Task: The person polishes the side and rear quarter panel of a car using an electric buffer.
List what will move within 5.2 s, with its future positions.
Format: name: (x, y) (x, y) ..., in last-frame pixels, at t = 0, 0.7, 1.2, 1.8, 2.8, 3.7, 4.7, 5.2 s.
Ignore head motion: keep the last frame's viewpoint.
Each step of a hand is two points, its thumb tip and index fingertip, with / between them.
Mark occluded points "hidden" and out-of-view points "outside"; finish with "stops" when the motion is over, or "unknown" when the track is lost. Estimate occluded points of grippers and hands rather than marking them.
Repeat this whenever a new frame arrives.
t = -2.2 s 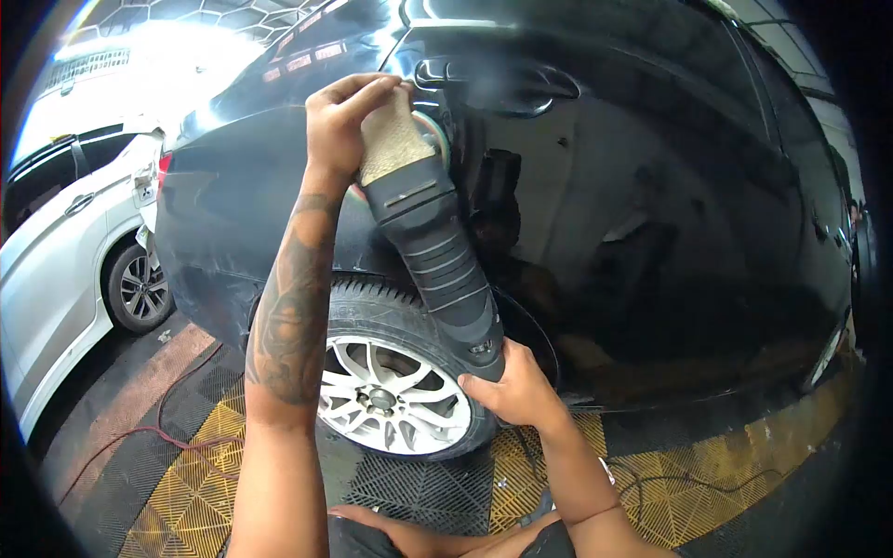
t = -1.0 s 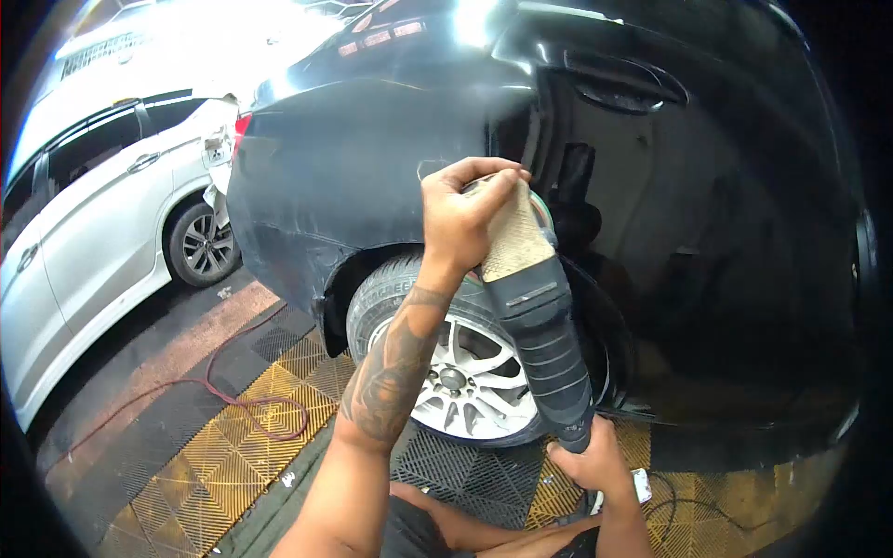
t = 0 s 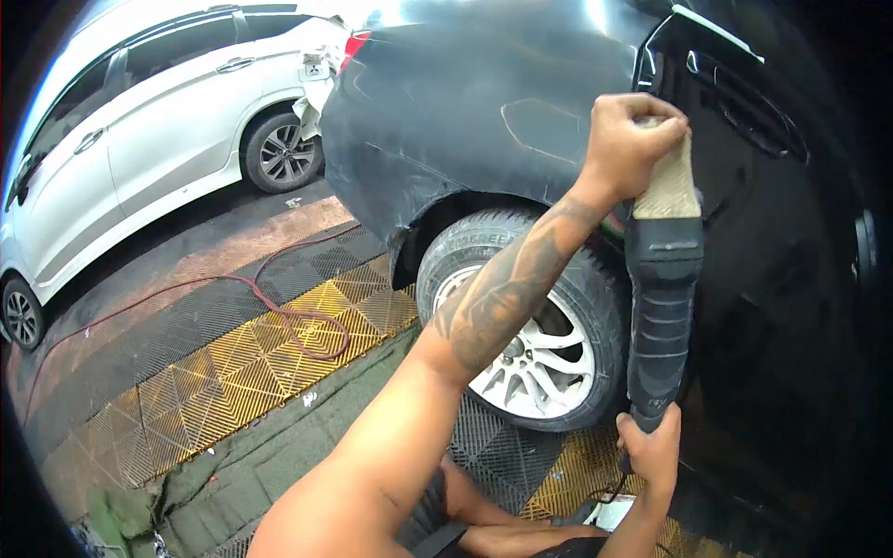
black electric buffer with beige head: (664, 262) (691, 324) (645, 257) (651, 245) (754, 278) (773, 288) (690, 217) (774, 297)
left hand: (677, 126)/(677, 119) (762, 229)/(755, 219) (634, 115)/(632, 113) (622, 103)/(628, 103) (815, 183)/(808, 171) (808, 164)/(808, 161) (701, 72)/(704, 71) (821, 178)/(819, 172)
right hand: (624, 414)/(637, 406) (597, 438)/(607, 434) (636, 418)/(645, 393) (653, 407)/(660, 376) (661, 401)/(667, 401) (705, 412)/(707, 397) (648, 361)/(659, 338) (703, 418)/(712, 399)

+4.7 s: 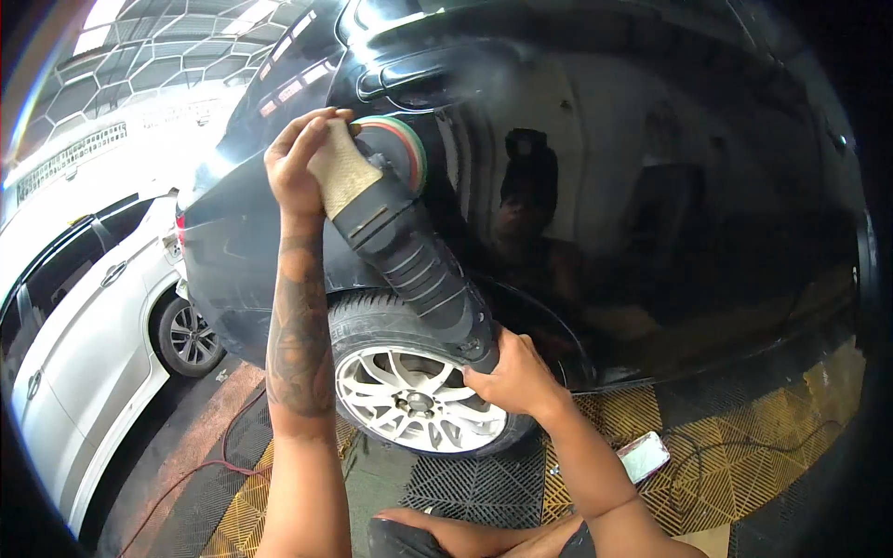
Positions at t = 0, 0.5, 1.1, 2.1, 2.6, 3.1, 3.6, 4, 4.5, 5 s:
black electric buffer with beige head: (393, 237) (543, 220) (652, 228) (532, 293) (518, 281) (418, 280) (606, 307) (453, 298) (515, 362) (452, 327)
left hand: (319, 121)/(334, 109) (490, 69)/(500, 62) (663, 107)/(663, 93) (521, 161)/(525, 149) (517, 149)/(521, 141) (365, 150)/(381, 142) (645, 185)/(638, 180) (423, 172)/(436, 161) (533, 286)/(537, 271) (428, 228)/(437, 214)
right hand: (471, 364)/(478, 335) (583, 366)/(589, 339) (630, 376)/(635, 367) (544, 432)/(550, 418) (515, 419)/(524, 397) (465, 403)/(475, 392) (555, 439)/(563, 429) (486, 427)/(496, 403) (506, 463)/(519, 445) (477, 431)/(489, 408)

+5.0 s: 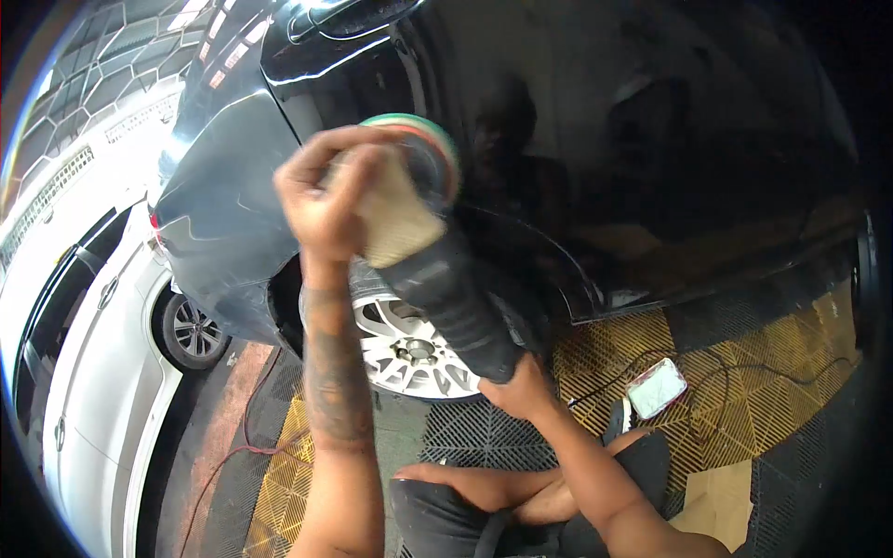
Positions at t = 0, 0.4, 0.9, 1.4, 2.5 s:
black electric buffer with beige head: (426, 265) (455, 257) (426, 255) (495, 223) (450, 165)
left hand: (369, 153)/(380, 137) (404, 130)/(415, 118) (365, 132)/(378, 120) (435, 77)/(442, 64) (345, 29)/(363, 20)
right hand: (477, 377)/(487, 350) (509, 386)/(518, 358) (487, 383)/(494, 361) (540, 367)/(549, 344) (543, 326)/(551, 302)

